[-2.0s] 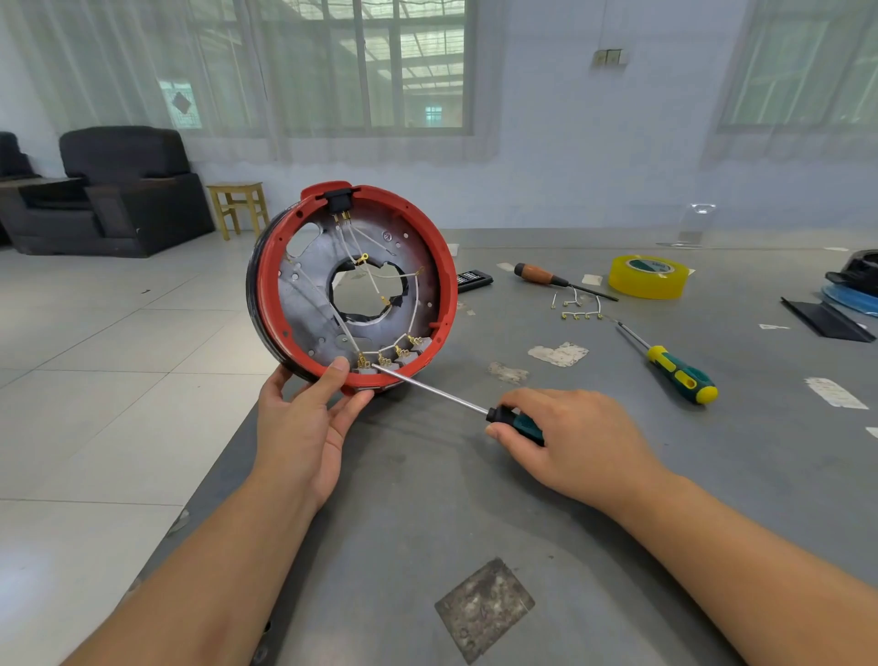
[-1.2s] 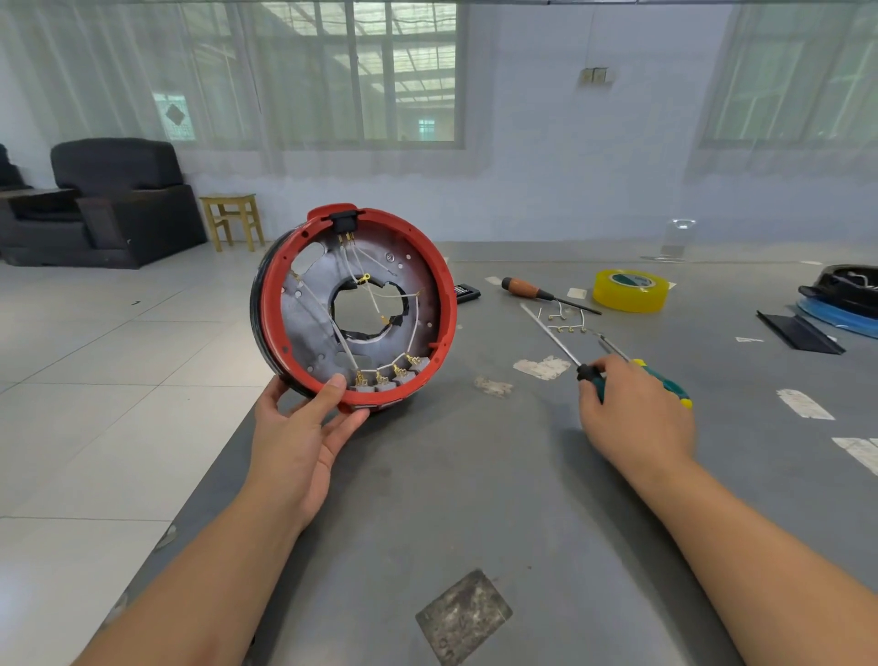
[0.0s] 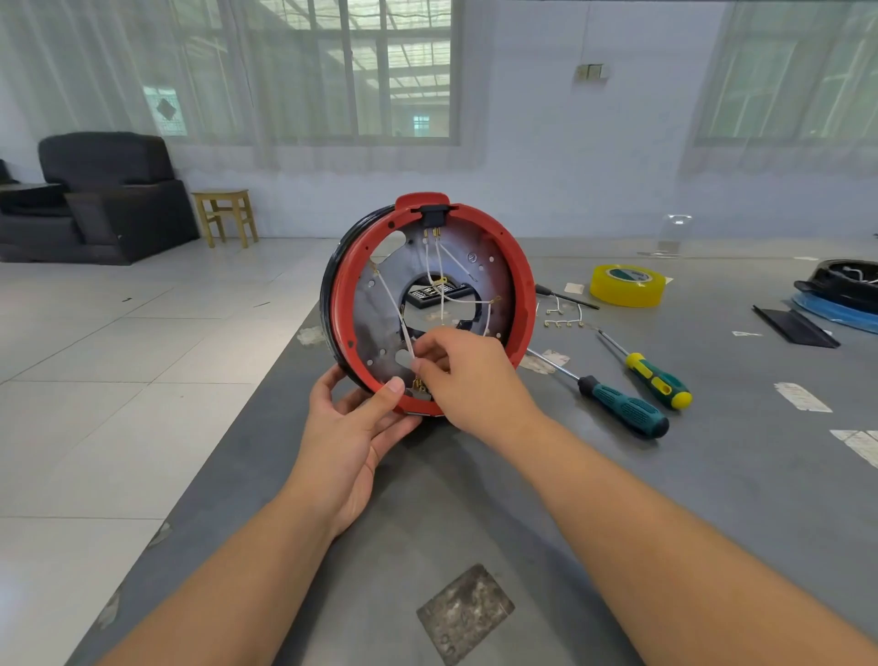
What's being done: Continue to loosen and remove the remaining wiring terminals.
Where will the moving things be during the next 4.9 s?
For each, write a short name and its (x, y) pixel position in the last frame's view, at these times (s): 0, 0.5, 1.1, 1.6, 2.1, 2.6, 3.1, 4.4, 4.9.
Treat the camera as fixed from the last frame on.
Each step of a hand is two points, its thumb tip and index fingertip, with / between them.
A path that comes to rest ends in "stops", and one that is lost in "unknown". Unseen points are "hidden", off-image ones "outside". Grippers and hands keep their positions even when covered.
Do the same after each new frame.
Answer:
red and black round appliance base: (429, 303) (429, 303) (416, 316) (422, 359) (422, 385) stops
long white wire with brass terminals: (399, 313) (413, 306) (439, 354) (436, 356) (427, 353) (421, 337) (437, 319) (520, 299) (521, 299)
left hand: (401, 383)/(363, 358) (400, 383)/(361, 359) (388, 367)/(372, 377) (380, 360)/(355, 380) (379, 372)/(342, 426) (433, 342)/(446, 352) (443, 327)/(452, 333) (500, 355)/(475, 365) (499, 354)/(476, 365)
right hand: (416, 358)/(414, 353) (412, 352)/(424, 357) (494, 365)/(489, 364) (487, 372)/(480, 373) (484, 371)/(478, 373) (466, 375)/(462, 361) (488, 374)/(490, 367) (536, 311)/(537, 307) (526, 309)/(526, 313)

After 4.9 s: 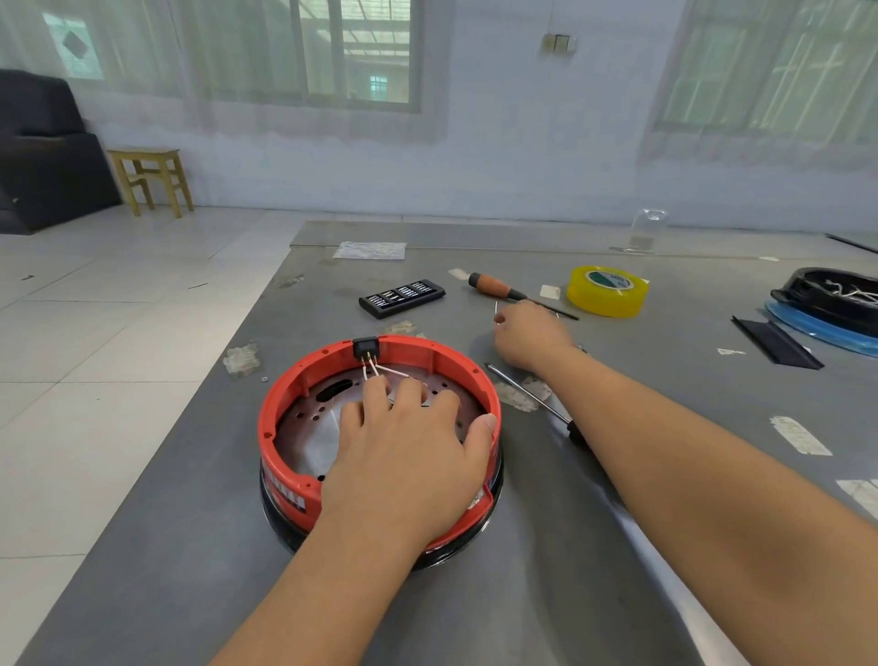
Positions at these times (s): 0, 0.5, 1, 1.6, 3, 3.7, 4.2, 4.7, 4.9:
red and black round appliance base: (380, 442) (380, 442) (380, 442) (380, 442) (399, 339) (401, 325) (363, 318) (343, 316) (326, 314)
dark green handled screwdriver: (569, 424) (569, 424) (569, 424) (569, 424) (569, 424) (569, 424) (539, 402) (560, 423) (558, 420)
long white wire with brass terminals: (497, 312) (501, 314) (514, 316) (525, 333) stops
left hand: (481, 411)/(450, 413) (481, 414)/(452, 412) (481, 413)/(453, 411) (419, 368)/(432, 360) (399, 454)/(394, 431) (411, 450)/(390, 404) (378, 446)/(334, 406) (365, 440)/(316, 402) (357, 433)/(309, 402)
right hand: (503, 324)/(502, 327) (481, 339)/(504, 320) (493, 347)/(516, 324) (473, 362)/(474, 353) (487, 414)/(534, 369) (470, 413)/(476, 371) (549, 431)/(548, 414) (586, 444)/(563, 418) (580, 438)/(560, 407)

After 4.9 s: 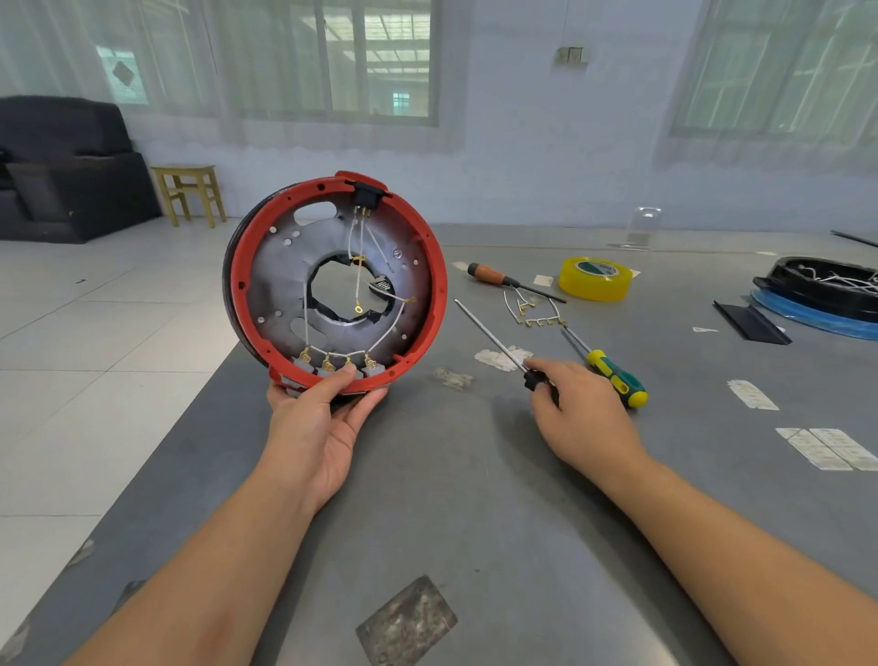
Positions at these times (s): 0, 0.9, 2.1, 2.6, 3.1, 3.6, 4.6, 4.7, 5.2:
red and black round appliance base: (336, 284) (355, 280) (398, 293) (392, 293) (380, 291) (376, 291) (370, 285) stops
dark green handled screwdriver: (531, 376) (492, 396) (504, 391) (505, 392) (502, 392) stops
left hand: (357, 371)/(320, 351) (354, 372)/(322, 337) (370, 378)/(345, 338) (368, 377)/(343, 339) (364, 378)/(342, 345) (363, 374)/(340, 343) (359, 376)/(336, 345) (359, 377)/(337, 347) (358, 376)/(331, 342)
right hand: (541, 381)/(527, 359) (493, 401)/(472, 380) (507, 396)/(485, 378) (510, 398)/(496, 382) (506, 401)/(492, 382) (506, 398)/(495, 378) stops

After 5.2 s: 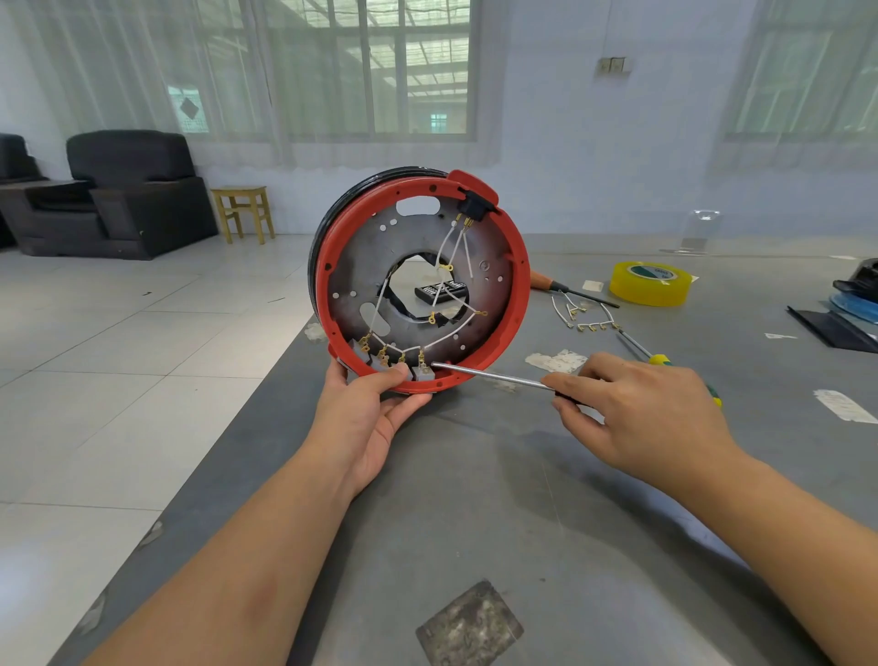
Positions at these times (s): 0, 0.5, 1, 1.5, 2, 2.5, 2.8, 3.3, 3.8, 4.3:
red and black round appliance base: (418, 280) (412, 279) (392, 278) (385, 277) (385, 279) (414, 290) (416, 294) (419, 294) (424, 293) (415, 292)
dark green handled screwdriver: (557, 390) (547, 394) (523, 404) (515, 410) (517, 405) (526, 417) (529, 422) (531, 407) (535, 400) (528, 399)
left hand: (410, 373)/(383, 340) (405, 370)/(376, 336) (396, 365)/(363, 337) (393, 365)/(366, 341) (389, 361)/(365, 346) (392, 379)/(376, 358) (388, 377)/(383, 373) stops
right hand: (562, 394)/(548, 382) (552, 398)/(539, 386) (522, 421)/(515, 398) (512, 424)/(507, 392) (516, 415)/(505, 389) (540, 429)/(503, 398) (545, 430)/(518, 416) (540, 404)/(511, 390) (546, 392)/(514, 385) (538, 405)/(508, 384)

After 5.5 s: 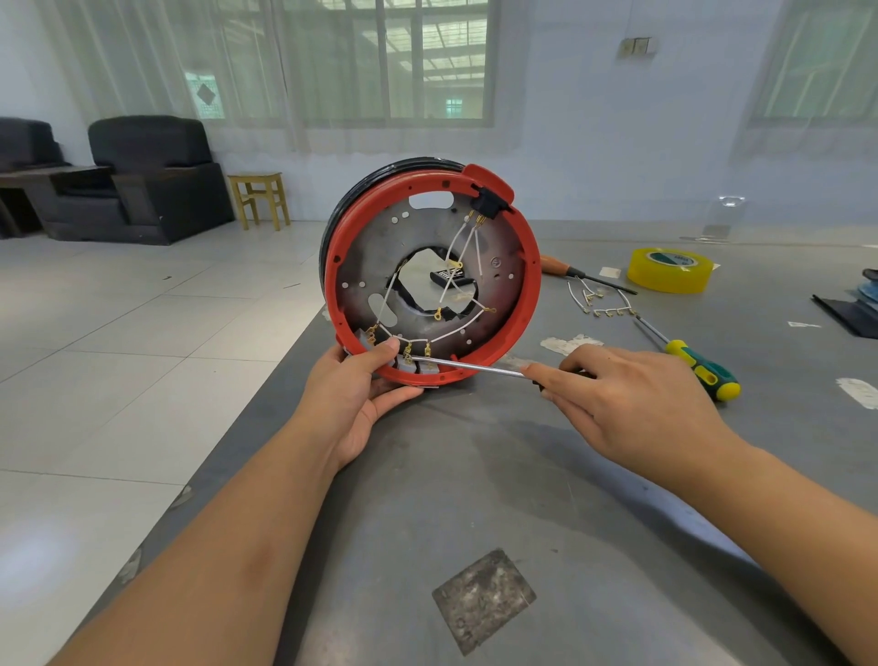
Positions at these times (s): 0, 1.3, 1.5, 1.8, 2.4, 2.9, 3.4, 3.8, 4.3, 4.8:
red and black round appliance base: (431, 272) (414, 265) (407, 263) (410, 264) (402, 262) (398, 261) (391, 260) (406, 262) (411, 262) (426, 270)
dark green handled screwdriver: (535, 379) (519, 395) (513, 401) (508, 417) (501, 421) (497, 423) (501, 418) (516, 409) (521, 405) (524, 406)
left hand: (398, 347)/(391, 342) (392, 348)/(383, 336) (389, 347)/(383, 337) (390, 347)/(381, 333) (386, 346)/(379, 338) (385, 347)/(380, 338) (384, 347)/(379, 340) (388, 348)/(383, 340) (387, 350)/(382, 336) (389, 332)/(376, 324)
right hand: (555, 390)/(536, 368) (527, 398)/(513, 375) (520, 406)/(509, 382) (510, 421)/(485, 385) (502, 426)/(478, 387) (499, 429)/(477, 389) (503, 423)/(481, 394) (520, 413)/(494, 389) (528, 406)/(500, 389) (532, 402)/(504, 393)

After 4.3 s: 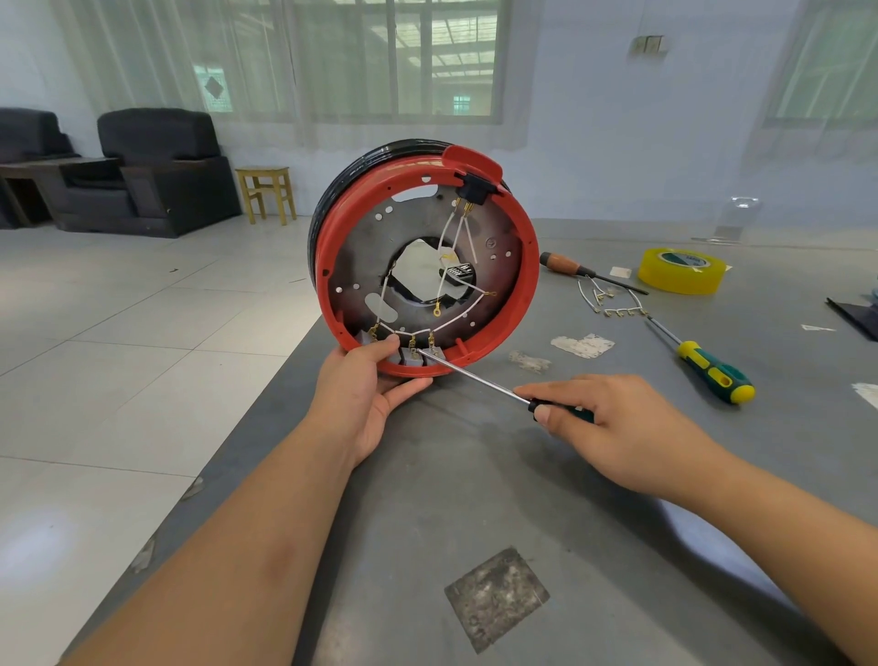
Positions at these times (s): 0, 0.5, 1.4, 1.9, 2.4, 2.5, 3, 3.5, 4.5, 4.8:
red and black round appliance base: (424, 258) (439, 266) (452, 268) (458, 268) (453, 269) (450, 269) (444, 267) (429, 262) (424, 258) (436, 261)
left hand: (398, 346)/(393, 332) (401, 328)/(387, 320) (407, 327)/(391, 312) (406, 327)/(388, 310) (401, 328)/(384, 328) (400, 327)/(381, 333) (399, 330)/(374, 336) (395, 330)/(370, 339) (395, 335)/(373, 341) (402, 337)/(377, 341)

